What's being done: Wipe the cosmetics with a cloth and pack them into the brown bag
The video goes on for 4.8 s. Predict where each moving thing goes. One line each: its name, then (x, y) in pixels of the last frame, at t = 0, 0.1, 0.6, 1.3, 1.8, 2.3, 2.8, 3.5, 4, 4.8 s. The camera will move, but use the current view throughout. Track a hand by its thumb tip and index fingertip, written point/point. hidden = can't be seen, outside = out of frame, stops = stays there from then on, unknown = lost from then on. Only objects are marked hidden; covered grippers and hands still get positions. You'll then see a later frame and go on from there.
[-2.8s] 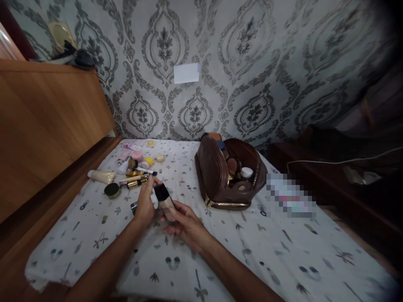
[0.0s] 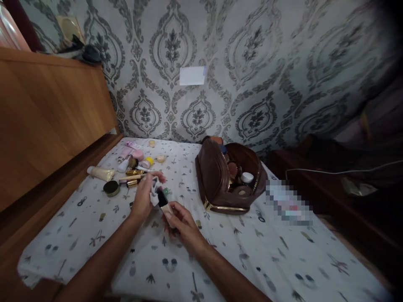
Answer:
beige foundation bottle with black cap: (166, 210) (171, 209) (166, 208) (179, 194) (172, 200) (171, 205) (169, 204) (171, 205) (178, 203) (282, 143)
white cloth: (154, 193) (162, 194) (156, 195) (172, 196) (162, 188) (161, 195) (156, 188) (161, 194) (166, 195) (225, 179)
left hand: (154, 174)/(163, 177) (169, 184)/(172, 183) (160, 175)/(166, 188) (185, 207)/(172, 174) (172, 186)/(170, 179) (165, 179)/(171, 183) (161, 177)/(169, 184) (169, 183)/(172, 186) (177, 189)/(176, 186) (227, 177)/(233, 171)
right hand: (167, 211)/(165, 211) (169, 208)/(167, 208) (167, 211)/(162, 210) (183, 196)/(177, 194) (173, 203)/(169, 200) (174, 204)/(167, 205) (169, 209)/(167, 205) (170, 206)/(165, 203) (171, 212)/(178, 215) (279, 141)/(286, 126)

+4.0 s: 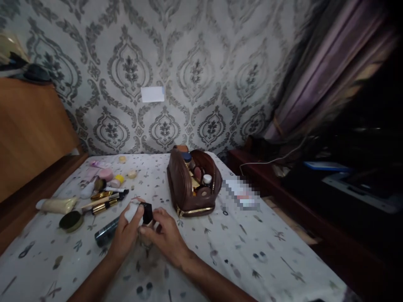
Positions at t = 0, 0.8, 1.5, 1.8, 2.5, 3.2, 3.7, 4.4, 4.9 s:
beige foundation bottle with black cap: (146, 218) (226, 148) hidden hidden hidden hidden hidden (184, 155) (184, 155)
white cloth: (133, 213) (187, 184) stops
left hand: (142, 203)/(144, 201) (188, 182)/(193, 176) (183, 184)/(192, 176) (184, 184)/(192, 175) stops
right hand: (138, 229)/(147, 231) (217, 147)/(220, 135) (185, 154)/(182, 144) (184, 155)/(181, 147) (182, 157)/(179, 153) (180, 159)/(179, 151) (181, 162)/(179, 155) (191, 164)/(187, 158) (187, 164)/(184, 156)

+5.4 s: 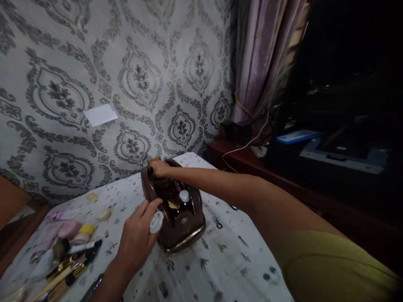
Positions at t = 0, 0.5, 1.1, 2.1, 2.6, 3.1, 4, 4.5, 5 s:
beige foundation bottle with black cap: (151, 172) hidden hidden (155, 179) (155, 179) hidden hidden hidden hidden
white cloth: (156, 222) (157, 221) (157, 221) (126, 246) (121, 266) outside outside outside (99, 289)
dark green bottle with green cap: (94, 288) (94, 288) (94, 288) (94, 288) (94, 288) (94, 288) outside (86, 284) outside
left hand: (156, 218)/(162, 201) (157, 216)/(163, 201) (158, 216)/(164, 201) (137, 238)/(135, 226) (133, 257)/(132, 243) outside/(133, 287) outside/(85, 292) (94, 294)/(95, 267) (93, 259)/(119, 255)
right hand: (151, 179)/(151, 172) (151, 180)/(151, 173) (150, 179)/(149, 166) (186, 172)/(189, 180) (199, 189)/(203, 198) (176, 266)/(176, 279) (95, 281)/(103, 267) (104, 269)/(89, 282) (116, 260)/(101, 274)

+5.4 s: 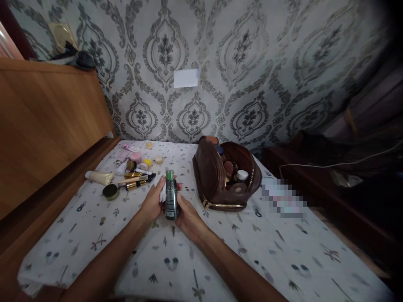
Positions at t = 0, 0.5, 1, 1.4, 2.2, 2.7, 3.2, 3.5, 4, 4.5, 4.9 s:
white cloth: (163, 194) (165, 189) (168, 192) (155, 191) (153, 193) (154, 193) (157, 193) (157, 194) (160, 189) (165, 192) (165, 194)
dark green bottle with green cap: (171, 195) (174, 187) (175, 185) (163, 195) (161, 197) (162, 195) (164, 194) (165, 193) (167, 193) (173, 190) (173, 189)
left hand: (165, 175)/(174, 178) (175, 188)/(177, 186) (176, 190)/(173, 181) (154, 173)/(168, 176) (152, 173)/(165, 179) (152, 173)/(163, 179) (156, 174)/(168, 180) (158, 175)/(171, 183) (164, 180)/(170, 187) (173, 188)/(178, 187) (174, 186)/(175, 187)
right hand: (177, 193)/(169, 196) (179, 193)/(175, 193) (175, 197)/(175, 197) (170, 201)/(164, 207) (169, 203)/(165, 205) (164, 209)/(167, 204) (166, 207)/(166, 201) (166, 206)/(165, 200) (167, 203)/(167, 201) (174, 198)/(171, 198) (182, 189)/(181, 193)

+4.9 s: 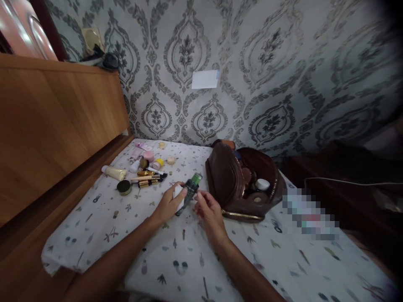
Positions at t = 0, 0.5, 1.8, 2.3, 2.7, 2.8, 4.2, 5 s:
white cloth: (179, 195) (179, 195) hidden (168, 195) (172, 195) (176, 195) (241, 183) (243, 184)
dark green bottle with green cap: (189, 192) (192, 200) (190, 200) (184, 197) (191, 199) (225, 205) (232, 156) hidden
left hand: (189, 189)/(189, 190) (189, 190)/(188, 199) unknown
right hand: (196, 193)/(194, 196) (197, 193)/(196, 190) (193, 201)/(196, 193) (194, 202)/(196, 194) (212, 209)/(212, 196) (238, 210)/(234, 198) (235, 154)/(231, 151) (236, 156)/(233, 151)

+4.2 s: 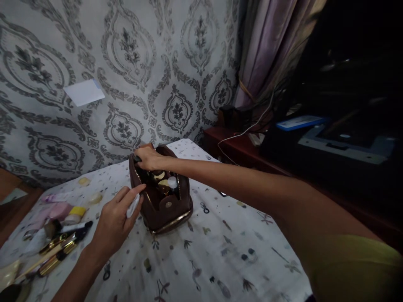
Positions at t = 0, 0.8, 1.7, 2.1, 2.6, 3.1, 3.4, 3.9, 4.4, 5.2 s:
white cloth: (133, 206) (135, 206) (108, 250) (72, 247) (54, 226) (38, 209) (40, 264) (61, 281) (56, 281) (77, 280)
dark green bottle with green cap: (140, 166) hidden (119, 173) hidden hidden hidden hidden hidden hidden hidden
small pink jar: (60, 211) (60, 211) (60, 211) (60, 211) (58, 208) (55, 203) (76, 226) (92, 259) (89, 261) (97, 253)
left hand: (141, 199)/(146, 186) (141, 198)/(148, 184) (102, 257)/(114, 246) (69, 250)/(76, 245) (60, 210)/(56, 205) (47, 205)/(47, 197) (51, 244)/(64, 218) (68, 264)/(83, 254) (51, 260)/(79, 253) (96, 268)/(84, 244)
right hand: (139, 165)/(137, 162) (142, 165)/(140, 161) outside/(136, 300) (85, 281)/(90, 278) (81, 276)/(88, 272) (76, 278)/(88, 272) (75, 260)/(87, 243) (72, 282)/(84, 250) (76, 264)/(78, 263) (69, 282)/(83, 252)

